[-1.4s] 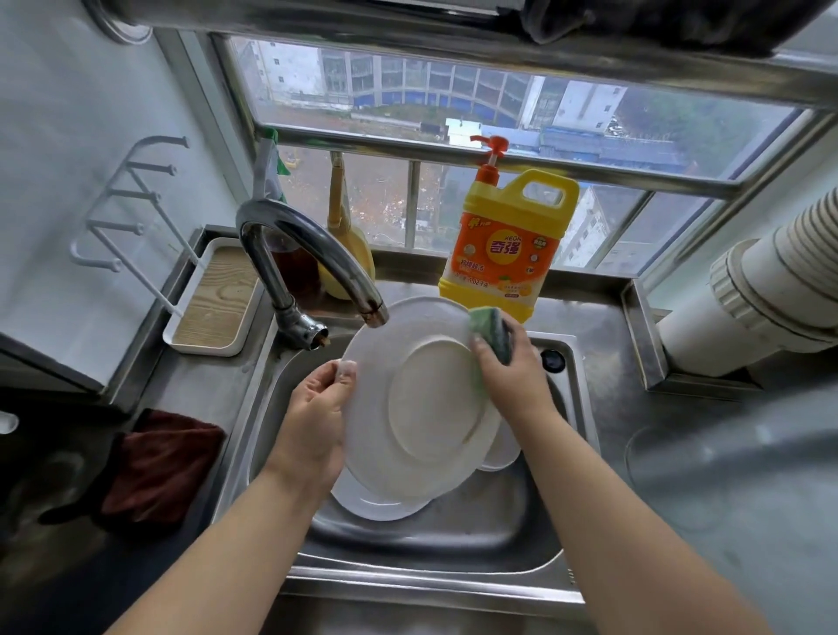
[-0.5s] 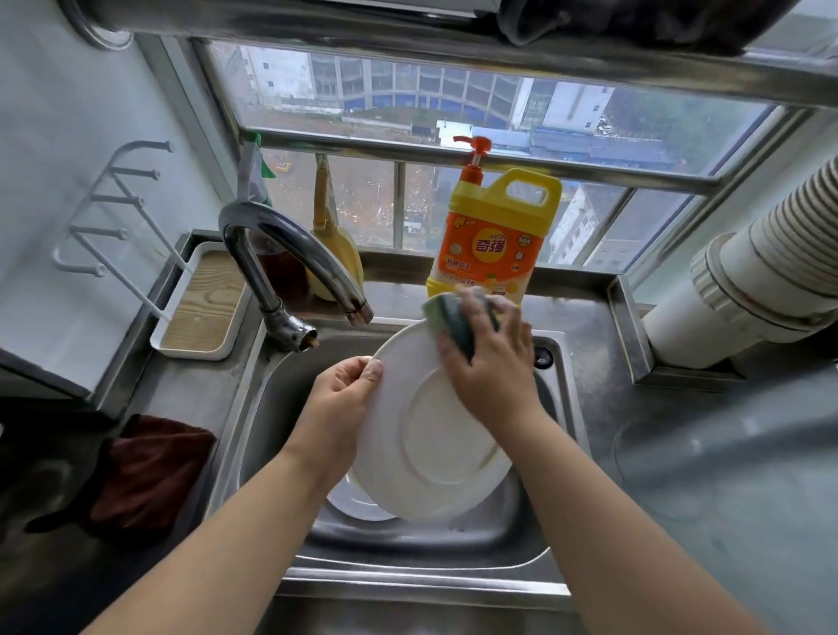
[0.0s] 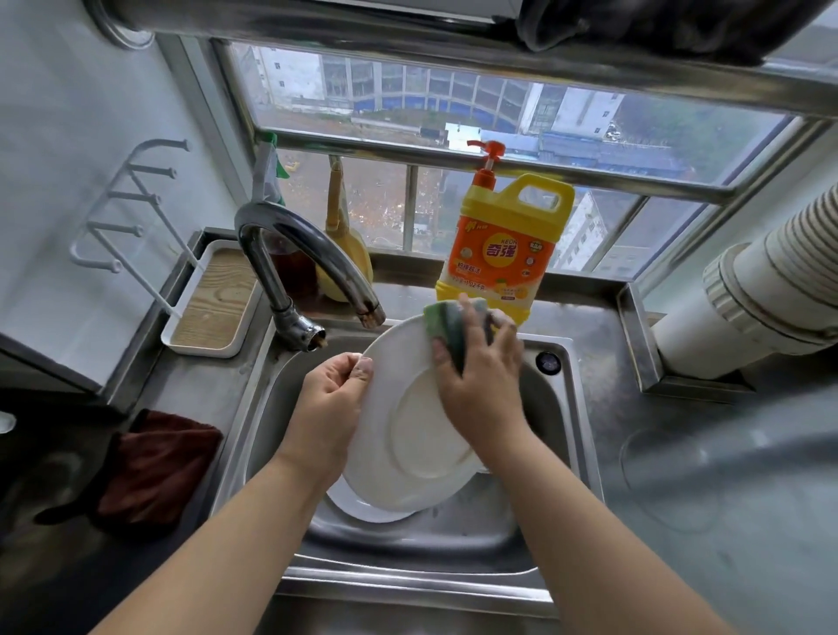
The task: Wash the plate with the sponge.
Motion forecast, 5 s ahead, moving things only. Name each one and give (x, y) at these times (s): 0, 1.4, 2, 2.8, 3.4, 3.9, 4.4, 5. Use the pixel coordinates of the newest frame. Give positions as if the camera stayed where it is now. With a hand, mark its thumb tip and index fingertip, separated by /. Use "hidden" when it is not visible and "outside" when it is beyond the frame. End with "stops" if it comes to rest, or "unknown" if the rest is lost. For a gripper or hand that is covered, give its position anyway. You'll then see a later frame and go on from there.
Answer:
white plate: (416, 412) (437, 415) (430, 418) (444, 425) (422, 421) (416, 414) (433, 438) (422, 426)
green sponge: (454, 329) (467, 328) (471, 326) (433, 340) (466, 330) (494, 371) (460, 333) (452, 334)
left hand: (369, 358)/(387, 372) (395, 355)/(416, 374) (375, 360)/(404, 378) (406, 356)/(423, 368) (373, 366)/(392, 378) (349, 369)/(369, 381) (400, 355)/(417, 376) (376, 366)/(404, 377)
right hand: (432, 337)/(464, 290) (446, 333)/(471, 290) (461, 329)/(481, 299) (414, 361)/(427, 299) (456, 329)/(484, 294) (487, 366)/(506, 343) (445, 350)/(455, 291) (440, 341)/(462, 298)

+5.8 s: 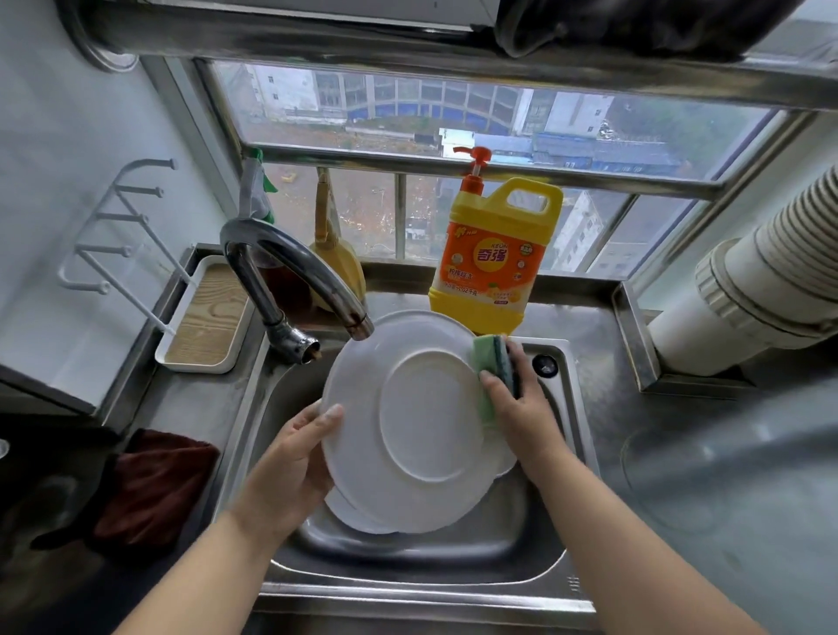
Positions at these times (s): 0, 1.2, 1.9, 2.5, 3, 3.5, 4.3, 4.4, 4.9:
white plate: (414, 420) (412, 437) (396, 414) (382, 414) (386, 415) (399, 426) (397, 414) (403, 414) (434, 428)
green sponge: (495, 369) (410, 356) (408, 379) (403, 433) (443, 417) (454, 406) (460, 432) (498, 439) (516, 462)
left hand: (350, 398)/(370, 390) (361, 376)/(390, 383) (335, 365)/(366, 363) (306, 374)/(339, 366) (311, 376)/(342, 367) (329, 385)/(359, 378) (331, 371)/(361, 361) (342, 371)/(370, 367) (414, 414)/(402, 423)
right hand: (480, 369)/(499, 330) (395, 369)/(416, 315) (398, 406)/(407, 348) (407, 471)/(385, 419) (444, 443)/(427, 394) (455, 437)/(441, 385) (458, 459)/(445, 409) (492, 453)/(488, 401) (509, 456)/(474, 413)

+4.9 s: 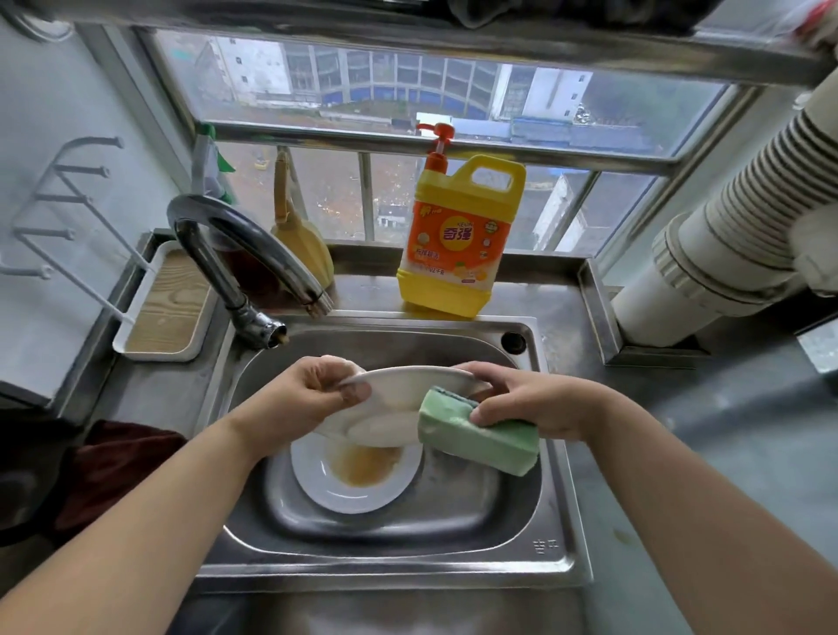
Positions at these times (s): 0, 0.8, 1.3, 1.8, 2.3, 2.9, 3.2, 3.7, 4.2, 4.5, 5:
white plate: (397, 403) (418, 391) (529, 396) (565, 415) (424, 426) (397, 447) (372, 445) (343, 438) (322, 428) (278, 434) (241, 455)
white plate with brown residue: (356, 461) (356, 461) (356, 461) (356, 461) (356, 461) (356, 461) hidden hidden hidden (392, 434) (365, 439)
green sponge: (477, 432) (526, 479) (611, 412) (616, 426) (517, 398) (483, 439) (470, 421) (451, 423) (461, 421) stops
left hand: (375, 390)/(367, 401) (363, 428)/(375, 409) (469, 420)/(475, 397) (505, 417)/(508, 399) (365, 435)/(373, 422) (338, 459)/(341, 446) (310, 458)/(316, 445) (278, 458)/(286, 441) (242, 426)/(250, 420) (180, 440)/(195, 434) (128, 486)/(139, 475)
right hand: (469, 426)/(438, 388) (518, 478)/(482, 447) (605, 407)/(601, 377) (601, 418)/(614, 393) (511, 396)/(518, 370) (477, 434)/(484, 407) (460, 417)/(482, 388) (443, 420)/(457, 402) (414, 455)/(423, 468) (408, 451)/(416, 462) (394, 463)/(403, 459)

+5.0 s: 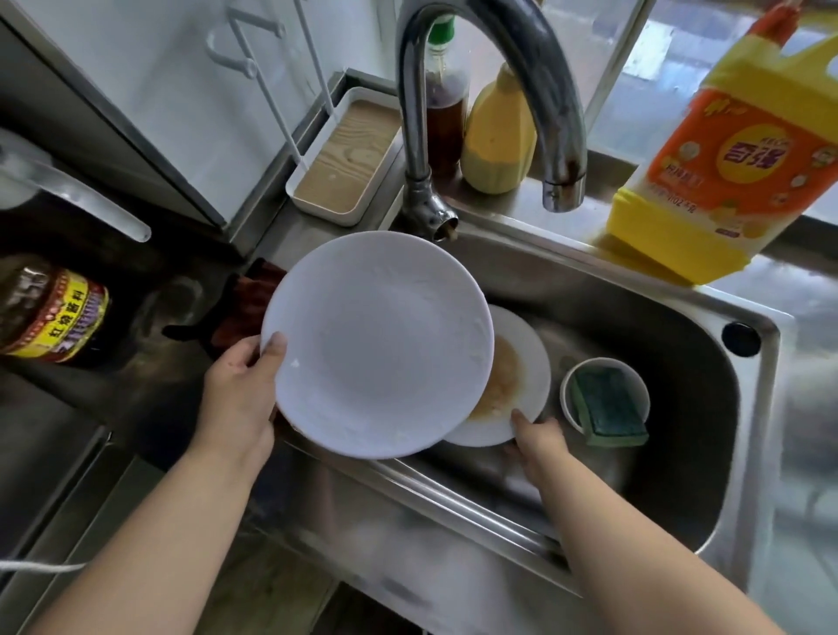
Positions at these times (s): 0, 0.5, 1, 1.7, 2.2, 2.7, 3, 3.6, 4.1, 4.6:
white plate: (378, 344) (362, 367) (375, 366) (490, 358) (476, 360) (469, 358) (467, 340) stops
white plate with brown residue: (491, 376) (526, 391) (662, 417) (721, 432) (630, 392) (613, 392) (580, 401) (499, 377) (484, 365) (474, 367)
left hand: (277, 332)/(287, 325) (261, 343)/(270, 332) (276, 337)/(283, 328) (422, 363)/(411, 347) (420, 362)/(413, 351) (432, 347)/(417, 357) (448, 336)/(462, 355) (415, 361)/(414, 356) (415, 358)/(420, 345) (410, 357)/(414, 339)
right hand: (510, 411)/(517, 410) (569, 431)/(577, 420) (718, 465)/(713, 452) (774, 495)/(776, 474) (692, 467)/(690, 446) (673, 467)/(675, 450) (637, 460)/(638, 444) (548, 419)/(555, 409) (530, 404)/(537, 399) (602, 394)/(615, 390)

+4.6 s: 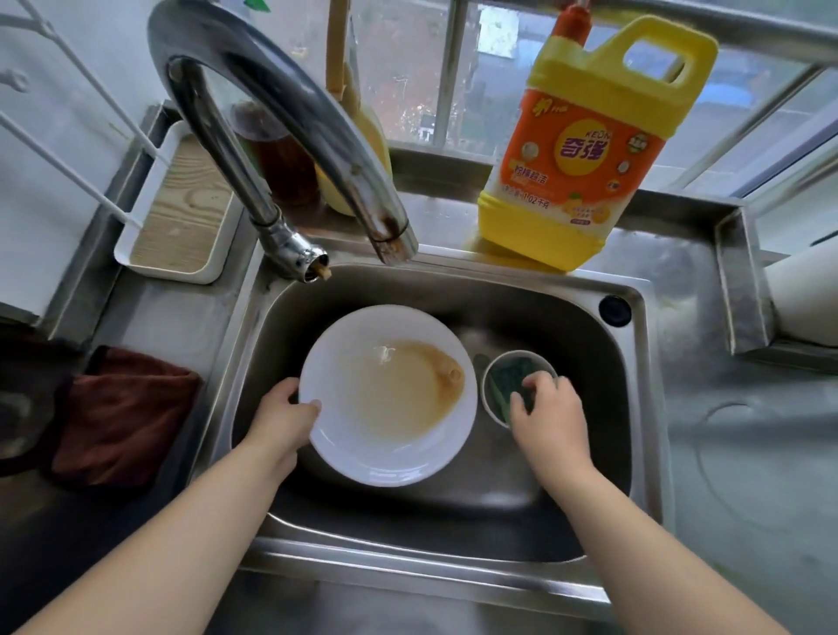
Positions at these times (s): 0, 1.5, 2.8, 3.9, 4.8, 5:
white plate with brown residue: (388, 395) (444, 418) (467, 395) (460, 375) (461, 349) (468, 346)
green sponge: (513, 386) (491, 423) (473, 407) (489, 420) (513, 403) (440, 449)
left hand: (318, 404)/(319, 382) (362, 426)/(373, 403) (374, 406)/(382, 371) (377, 397)/(392, 368) (376, 378)/(387, 348) (372, 374)/(385, 343)
right hand: (513, 390)/(524, 382) (491, 447)/(501, 377) (496, 447)/(458, 405) (486, 446)/(482, 381) (515, 430)/(498, 368) (458, 506)/(421, 443)

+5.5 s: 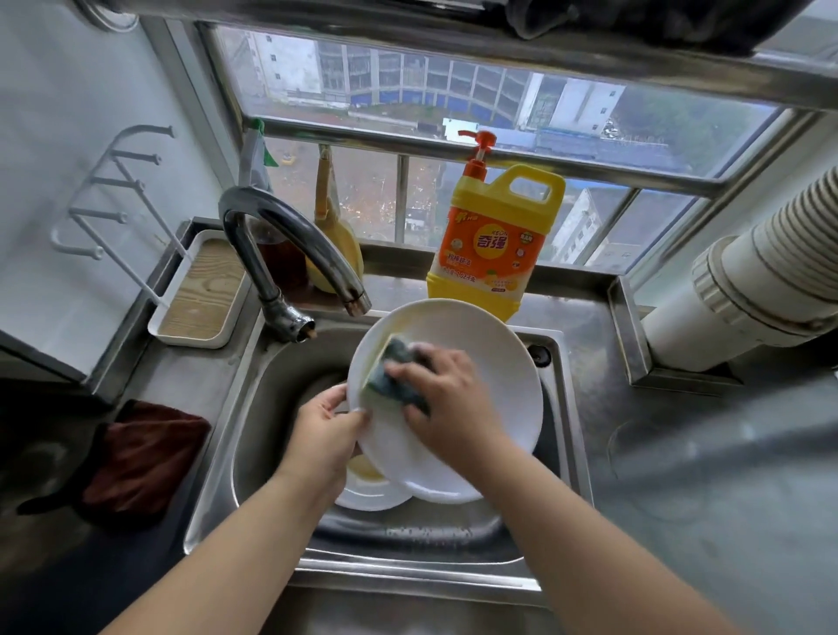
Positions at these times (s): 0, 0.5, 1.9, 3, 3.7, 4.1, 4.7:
white plate with brown residue: (445, 399) (452, 401) (409, 404) (412, 390) (404, 397) (444, 417) (422, 435)
green sponge: (398, 372) (385, 349) (509, 403) (490, 442) (469, 440) (371, 368) (492, 403)
left hand: (371, 415)/(382, 388) (371, 425)/(387, 391) (334, 378)/(349, 365) (412, 464)/(412, 431) (365, 450)/(350, 376) (395, 463)/(391, 388) (370, 469)/(367, 390)
right hand: (407, 398)/(387, 360) (395, 377)/(380, 336) (498, 414)/(492, 362) (474, 426)/(491, 386) (477, 460)/(462, 420) (378, 398)/(377, 350) (486, 418)/(500, 381)

